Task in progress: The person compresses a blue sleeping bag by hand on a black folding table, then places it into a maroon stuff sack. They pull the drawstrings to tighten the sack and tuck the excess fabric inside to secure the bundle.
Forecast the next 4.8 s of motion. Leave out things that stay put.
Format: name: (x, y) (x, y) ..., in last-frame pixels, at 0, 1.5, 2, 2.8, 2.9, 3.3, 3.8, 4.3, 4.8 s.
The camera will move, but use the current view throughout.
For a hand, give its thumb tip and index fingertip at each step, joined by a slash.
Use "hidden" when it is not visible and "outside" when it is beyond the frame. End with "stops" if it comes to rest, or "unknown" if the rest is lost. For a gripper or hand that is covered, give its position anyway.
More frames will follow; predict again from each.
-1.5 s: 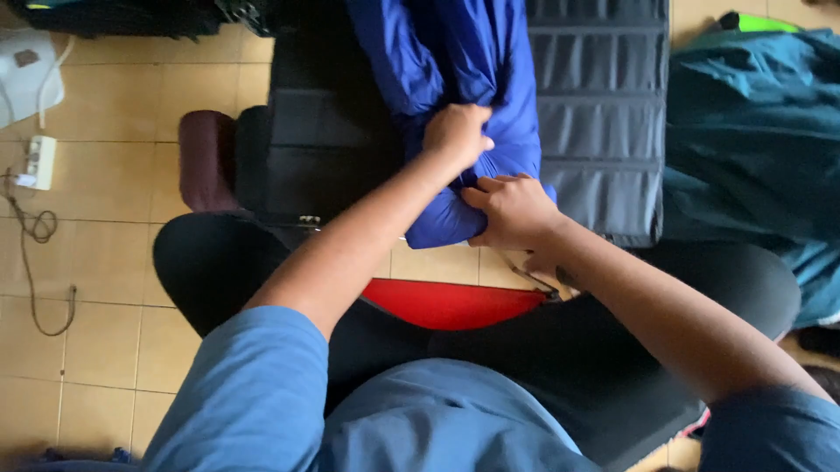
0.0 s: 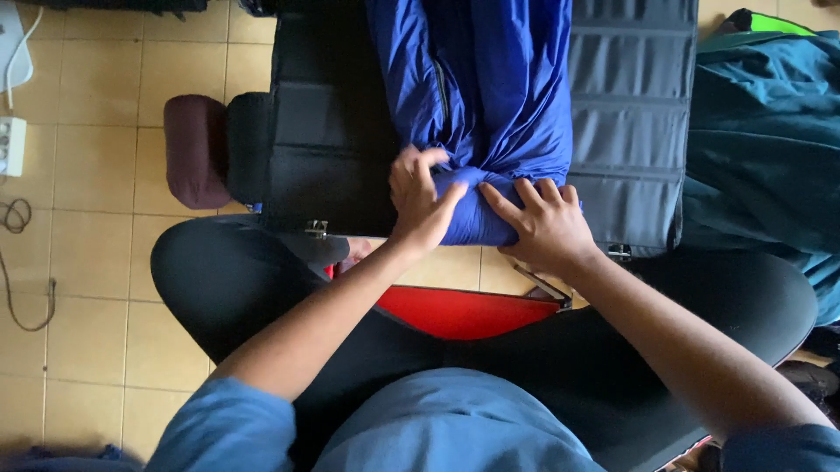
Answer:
blue sleeping bag: (483, 131) (484, 136) (496, 129) (502, 132) (500, 132) (497, 132) (495, 124) (496, 143) (488, 141)
left hand: (467, 184)/(445, 158) (468, 228)/(446, 175) (463, 194)/(464, 182) (480, 92)/(474, 36) (480, 100)/(479, 38) (475, 117)/(479, 58) (475, 141)/(462, 82) (502, 112)/(432, 19) (463, 115)/(438, 71)
right hand: (508, 250)/(482, 183) (492, 220)/(468, 192) (480, 249)/(461, 171) (473, 263)/(459, 198) (473, 262)/(460, 196) (490, 223)/(470, 149) (486, 217)/(460, 172) (486, 242)/(465, 187) (476, 243)/(469, 172)

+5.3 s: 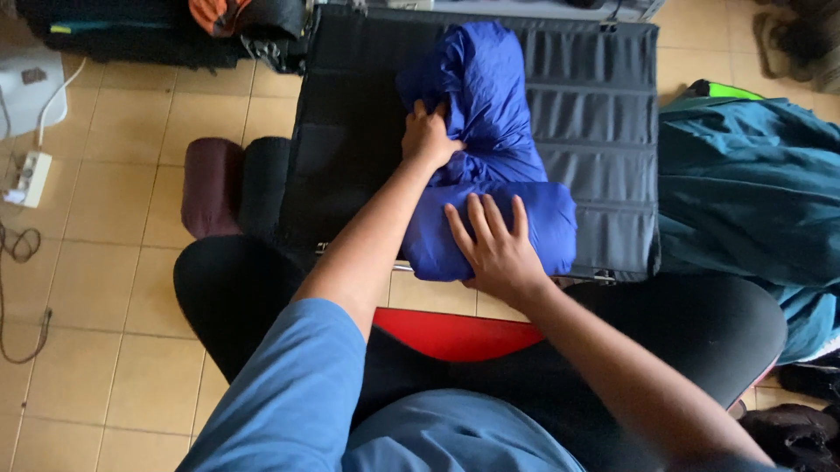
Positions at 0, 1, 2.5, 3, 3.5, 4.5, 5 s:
blue sleeping bag: (486, 168) (492, 177) (496, 200) (493, 205) (480, 201) (491, 199) (489, 203)
left hand: (463, 142)/(443, 107) (494, 148)/(466, 80) (567, 140)/(478, 90) (458, 141)/(425, 83) (469, 126)/(486, 99) (474, 233)/(478, 194) (500, 123)/(429, 101)
right hand: (474, 281)/(447, 209) (472, 240)/(465, 175) (506, 262)/(502, 189) (512, 268)/(501, 197) (498, 244)/(474, 188) (482, 277)/(474, 177) (477, 265)/(463, 176)

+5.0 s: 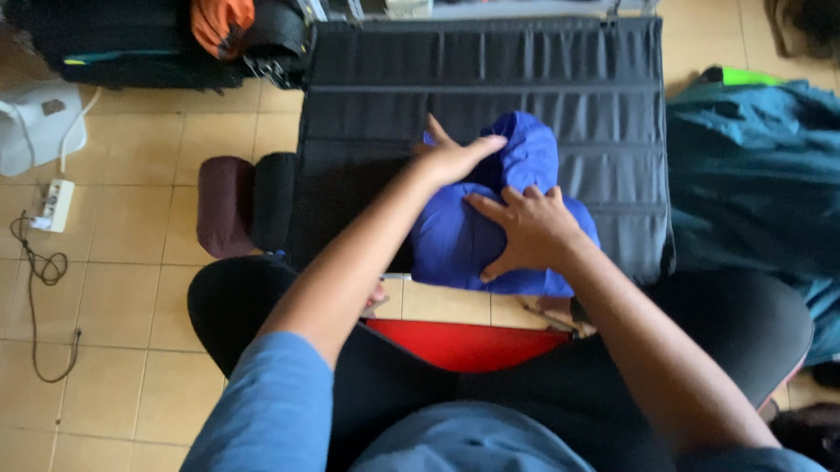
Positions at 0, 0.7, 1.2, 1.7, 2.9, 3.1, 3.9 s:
blue sleeping bag: (496, 220) (484, 233) (488, 230) (485, 237) (487, 255) (496, 243) (509, 243)
left hand: (503, 141)/(431, 120) (460, 147)/(477, 150) (476, 182)/(418, 162) (465, 174)/(436, 182) (463, 192)/(470, 176) (461, 190)/(471, 166) (470, 290)/(468, 203)
right hand: (487, 284)/(469, 195) (487, 279)/(466, 202) (487, 238)/(465, 189) (476, 272)/(456, 208) (471, 276)/(458, 211) (479, 246)/(465, 193) (463, 221)/(444, 176)

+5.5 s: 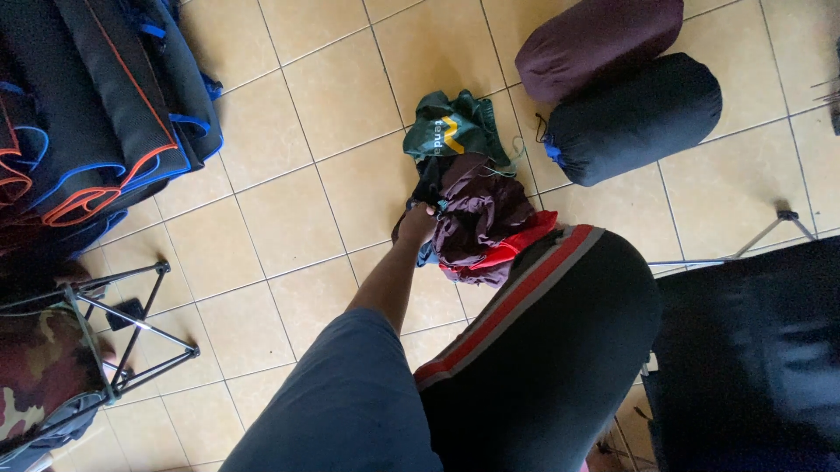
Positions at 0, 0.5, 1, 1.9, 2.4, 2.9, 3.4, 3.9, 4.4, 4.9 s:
maroon stuff sack: (459, 210) (464, 212) (467, 185) outside outside outside outside outside outside outside
left hand: (434, 216)/(431, 213) (448, 215)/(442, 225) (449, 160)/(454, 163) outside outside outside outside outside outside outside

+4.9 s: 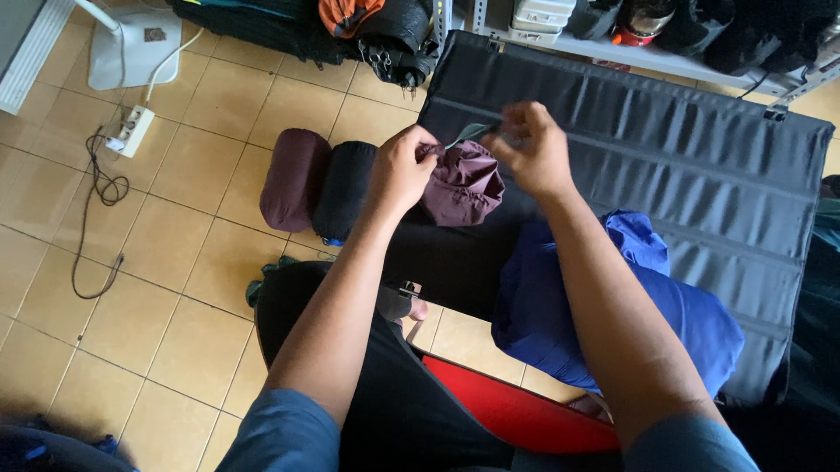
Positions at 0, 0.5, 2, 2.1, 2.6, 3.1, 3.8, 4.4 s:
maroon stuff sack: (457, 181) (462, 175) (452, 136) (438, 148) (446, 152) (455, 133) (427, 124) (437, 153)
left hand: (439, 158)/(439, 140) (436, 158)/(447, 174) (404, 145)/(396, 135) (389, 149)/(378, 131) (405, 206)/(424, 178) (410, 166)/(424, 102) (395, 185)/(403, 155) (470, 217)/(458, 189)
right hand: (482, 144)/(508, 108) (499, 139)/(501, 129) (524, 131)/(527, 131) (508, 152)/(505, 156) (507, 166)/(508, 156) (516, 151)/(517, 136) (512, 136)/(503, 135) (524, 134)/(526, 124)

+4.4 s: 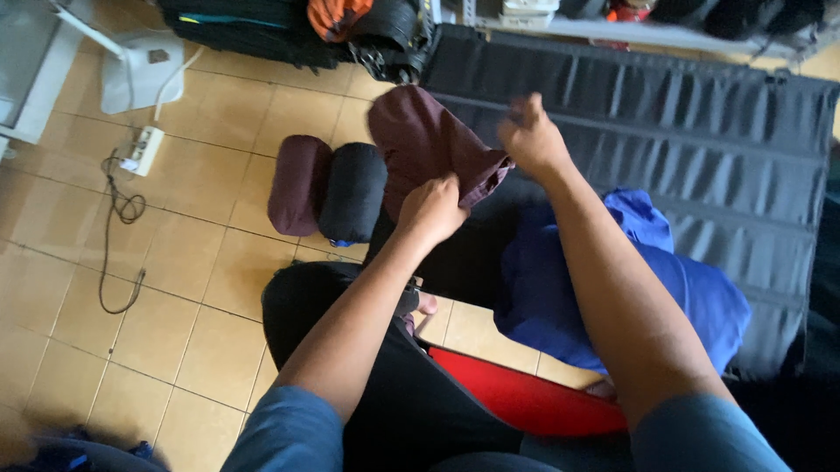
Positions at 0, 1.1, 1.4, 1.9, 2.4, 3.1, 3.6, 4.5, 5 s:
blue sleeping bag: (622, 291) (603, 290) (596, 304) (609, 327) (608, 324) (662, 235) (650, 237) stops
maroon stuff sack: (427, 151) (437, 178) stops
left hand: (465, 212)/(451, 185) (619, 186)/(583, 180) (592, 235)/(588, 225) (621, 258)/(588, 266) (588, 222)/(550, 190) (606, 209)/(614, 155) (603, 271)/(636, 203) (564, 284)/(609, 233) (563, 243)/(598, 236)
right hand: (511, 124)/(514, 114) (572, 362)/(590, 249) (562, 330)/(605, 259) (587, 353)/(608, 238) (578, 335)/(589, 266) (627, 303)/(631, 205) (621, 290)/(637, 221) (620, 276)/(631, 209) (608, 303)/(614, 200)

